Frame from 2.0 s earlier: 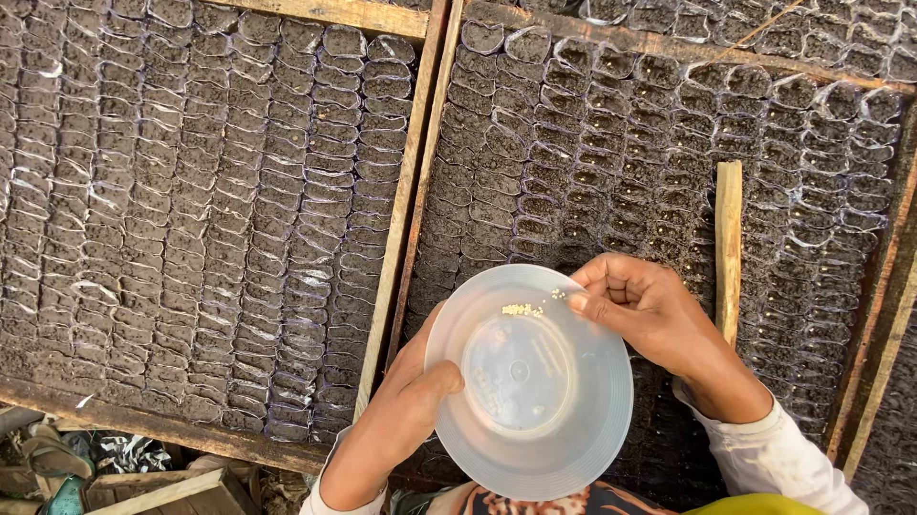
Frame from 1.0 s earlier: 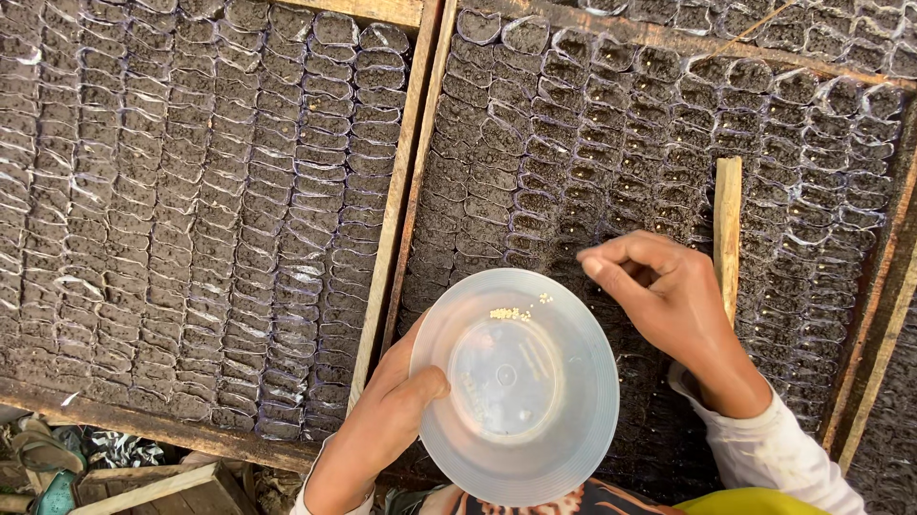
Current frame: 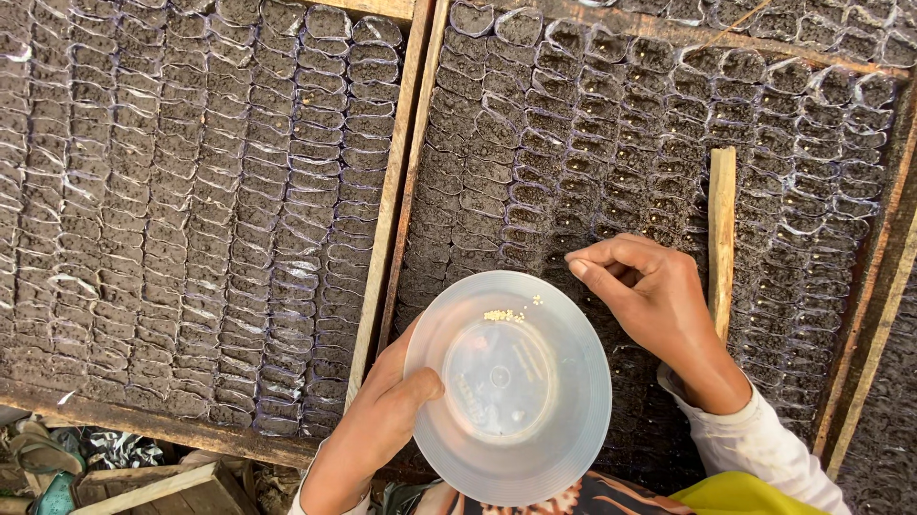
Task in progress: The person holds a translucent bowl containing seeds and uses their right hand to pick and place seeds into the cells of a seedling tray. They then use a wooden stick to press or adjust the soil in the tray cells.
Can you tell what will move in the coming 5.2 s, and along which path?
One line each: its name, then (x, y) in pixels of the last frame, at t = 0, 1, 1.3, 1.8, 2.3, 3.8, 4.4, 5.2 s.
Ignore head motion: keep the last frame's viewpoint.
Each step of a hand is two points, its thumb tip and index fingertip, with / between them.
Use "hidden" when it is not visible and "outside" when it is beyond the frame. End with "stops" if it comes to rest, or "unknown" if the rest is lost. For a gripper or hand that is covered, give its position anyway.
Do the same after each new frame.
translucent plastic bowl: (507, 388) (501, 406) (514, 411) (516, 416) (499, 421) (477, 424) (490, 441) (487, 480)
left hand: (434, 391)/(472, 322) (430, 407)/(472, 341) (442, 413)/(485, 340) (443, 419)/(487, 338) (426, 427)/(471, 352) (402, 428)/(449, 369) (415, 441)/(466, 372) (412, 493)/(456, 424)
right hand: (575, 264)/(570, 263) (571, 279)/(566, 278) (561, 313)/(553, 311) (557, 325)/(554, 320) (572, 300)/(568, 307) (570, 309)/(572, 320) (543, 345)/(540, 338) (553, 332)/(553, 333)

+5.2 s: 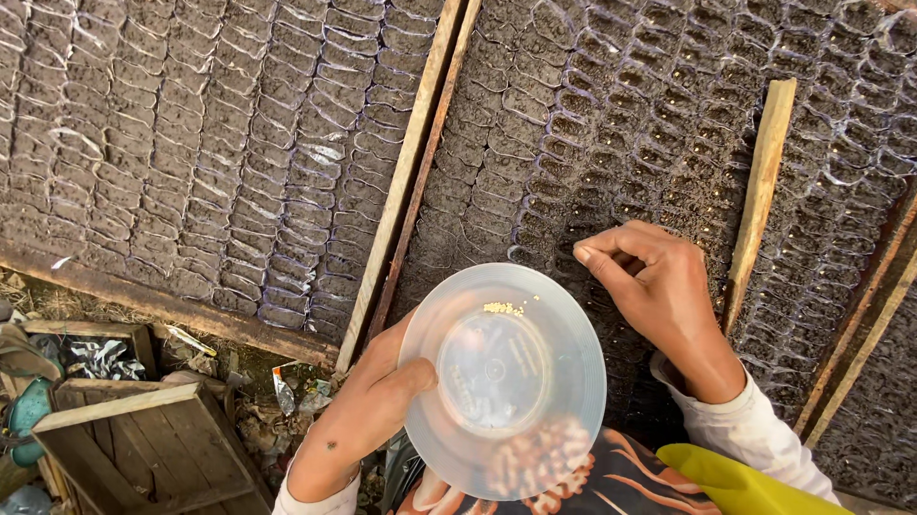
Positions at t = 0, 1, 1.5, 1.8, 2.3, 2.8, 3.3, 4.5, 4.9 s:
translucent plastic bowl: (502, 381) (526, 408) (518, 420) (526, 425) (518, 433) (522, 433) (514, 432) (515, 449) (512, 453)
left hand: (426, 382)/(473, 328) (454, 405)/(498, 362) (446, 411)/(483, 381) (453, 414)/(498, 367) (446, 427)/(492, 378) (447, 430)/(495, 371) (438, 431)/(481, 380) (441, 450)/(487, 383) (437, 455)/(483, 394)
right hand: (582, 251)/(580, 254) (583, 313)/(584, 317) (586, 279)/(585, 282) (558, 339)/(559, 322) (581, 298)/(583, 306) (554, 341)/(552, 325) (577, 326)/(580, 337) (543, 369)/(537, 332) (569, 365)/(558, 350)

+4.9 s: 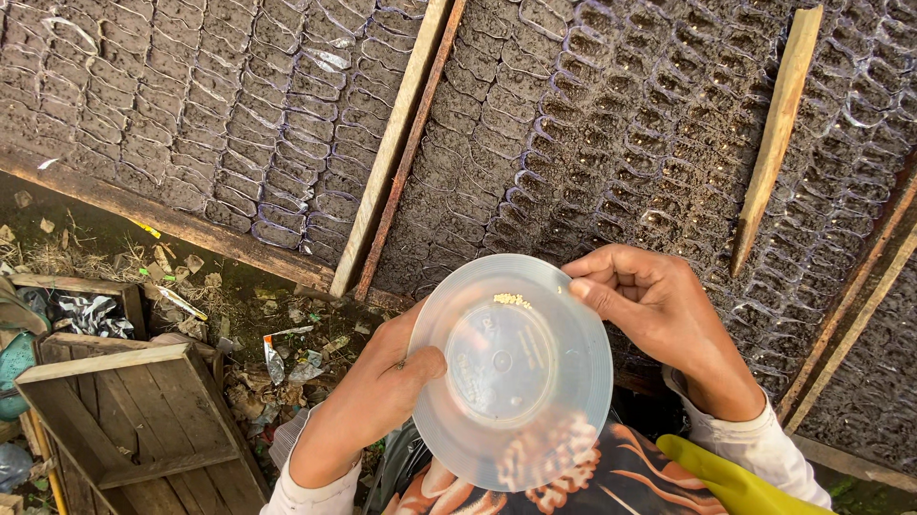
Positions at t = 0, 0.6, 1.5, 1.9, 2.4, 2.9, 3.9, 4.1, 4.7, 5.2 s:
translucent plastic bowl: (510, 372) (481, 364) (480, 368) (468, 375) (482, 379) (487, 375) (454, 379) (458, 383) (467, 388) (467, 389)
left hand: (433, 369)/(482, 315) (405, 369)/(445, 328) (405, 367)/(454, 313) (395, 378)/(441, 308) (410, 377)/(463, 308) (412, 375)/(461, 308) (378, 384)/(422, 318) (386, 388)/(436, 317) (397, 390)/(447, 316) (397, 393)/(447, 321)
right hand: (573, 291)/(562, 279) (574, 274)/(576, 279) (538, 277)/(539, 285) (557, 262)/(554, 265) (511, 318)/(515, 288) (543, 296)/(536, 271) (556, 279)/(551, 278) (555, 279)/(547, 280) (527, 299)/(526, 309) (530, 297)/(528, 309)

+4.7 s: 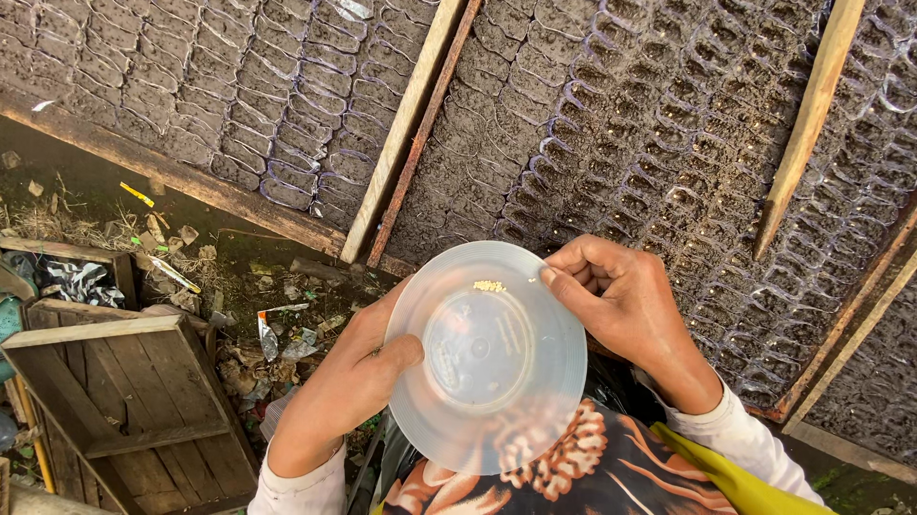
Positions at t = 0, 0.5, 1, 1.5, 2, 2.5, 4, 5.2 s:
translucent plastic bowl: (484, 358) (484, 359) (457, 359) (471, 370) (480, 391) (451, 397) (485, 413) (464, 370)
left hand: (412, 357)/(465, 285) (413, 360)/(465, 290) (382, 362)/(428, 301) (396, 376)/(442, 310) (408, 403)/(448, 333) (377, 402)/(421, 334) (413, 400)/(477, 331) (394, 355)/(435, 307)
right hand: (547, 272)/(545, 282) (551, 270)/(547, 282) (579, 263)/(579, 269) (558, 267)/(553, 271) (559, 285)/(563, 292) (552, 291)/(550, 288) (543, 341)/(547, 336) (551, 318)/(548, 334)

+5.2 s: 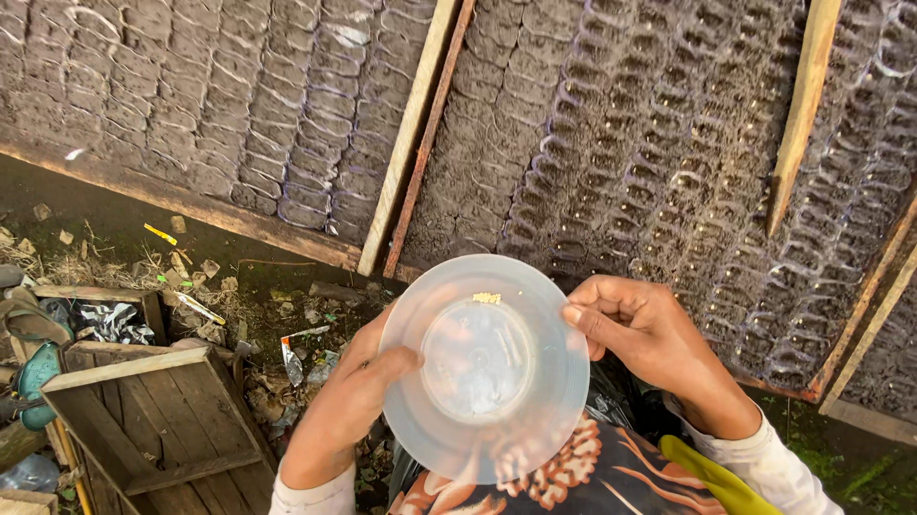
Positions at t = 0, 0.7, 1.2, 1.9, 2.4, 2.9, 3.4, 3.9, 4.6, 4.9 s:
translucent plastic bowl: (484, 369) (548, 223) (617, 68) outside outside outside outside outside outside outside
left hand: (415, 359)/(451, 311) (491, 144)/(495, 108) outside outside outside outside outside outside outside outside
right hand: (566, 312)/(564, 329) (625, 169)/(622, 193) outside/(675, 5) outside outside outside outside outside outside outside

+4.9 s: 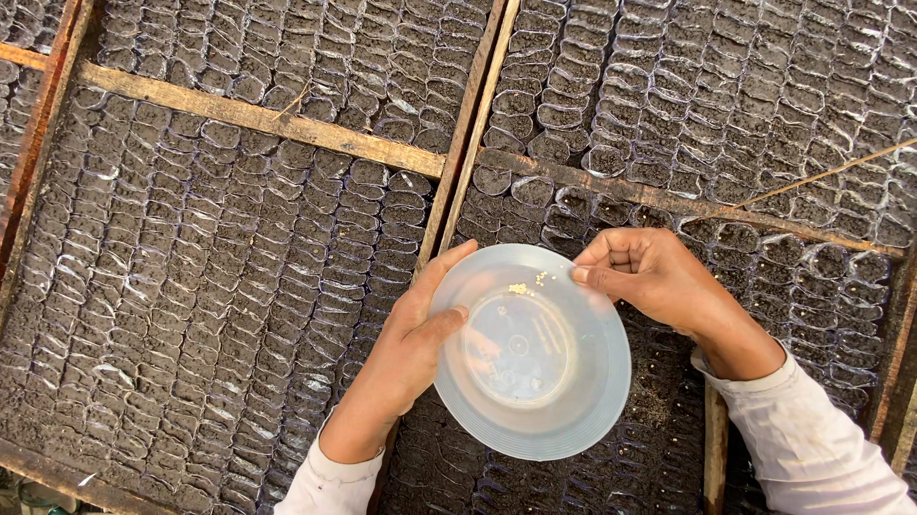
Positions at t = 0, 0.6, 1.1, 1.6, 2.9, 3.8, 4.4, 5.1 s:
translucent plastic bowl: (529, 351) (521, 352) (527, 360) (524, 368) (529, 397) (514, 405) (530, 407) (520, 406)
left hand: (457, 319)/(477, 248) (449, 322)/(467, 251) (455, 325)/(474, 255) (452, 332)/(468, 264) (462, 349)/(478, 284) (446, 365)/(467, 295) (460, 364)/(484, 292) (452, 363)/(474, 295)
right hand: (573, 277)/(575, 281) (581, 219)/(579, 222) (565, 265)/(567, 278) (580, 238)/(576, 244) (560, 301)/(554, 298) (565, 278)/(563, 284) (547, 321)/(545, 311) (558, 309)/(554, 314)

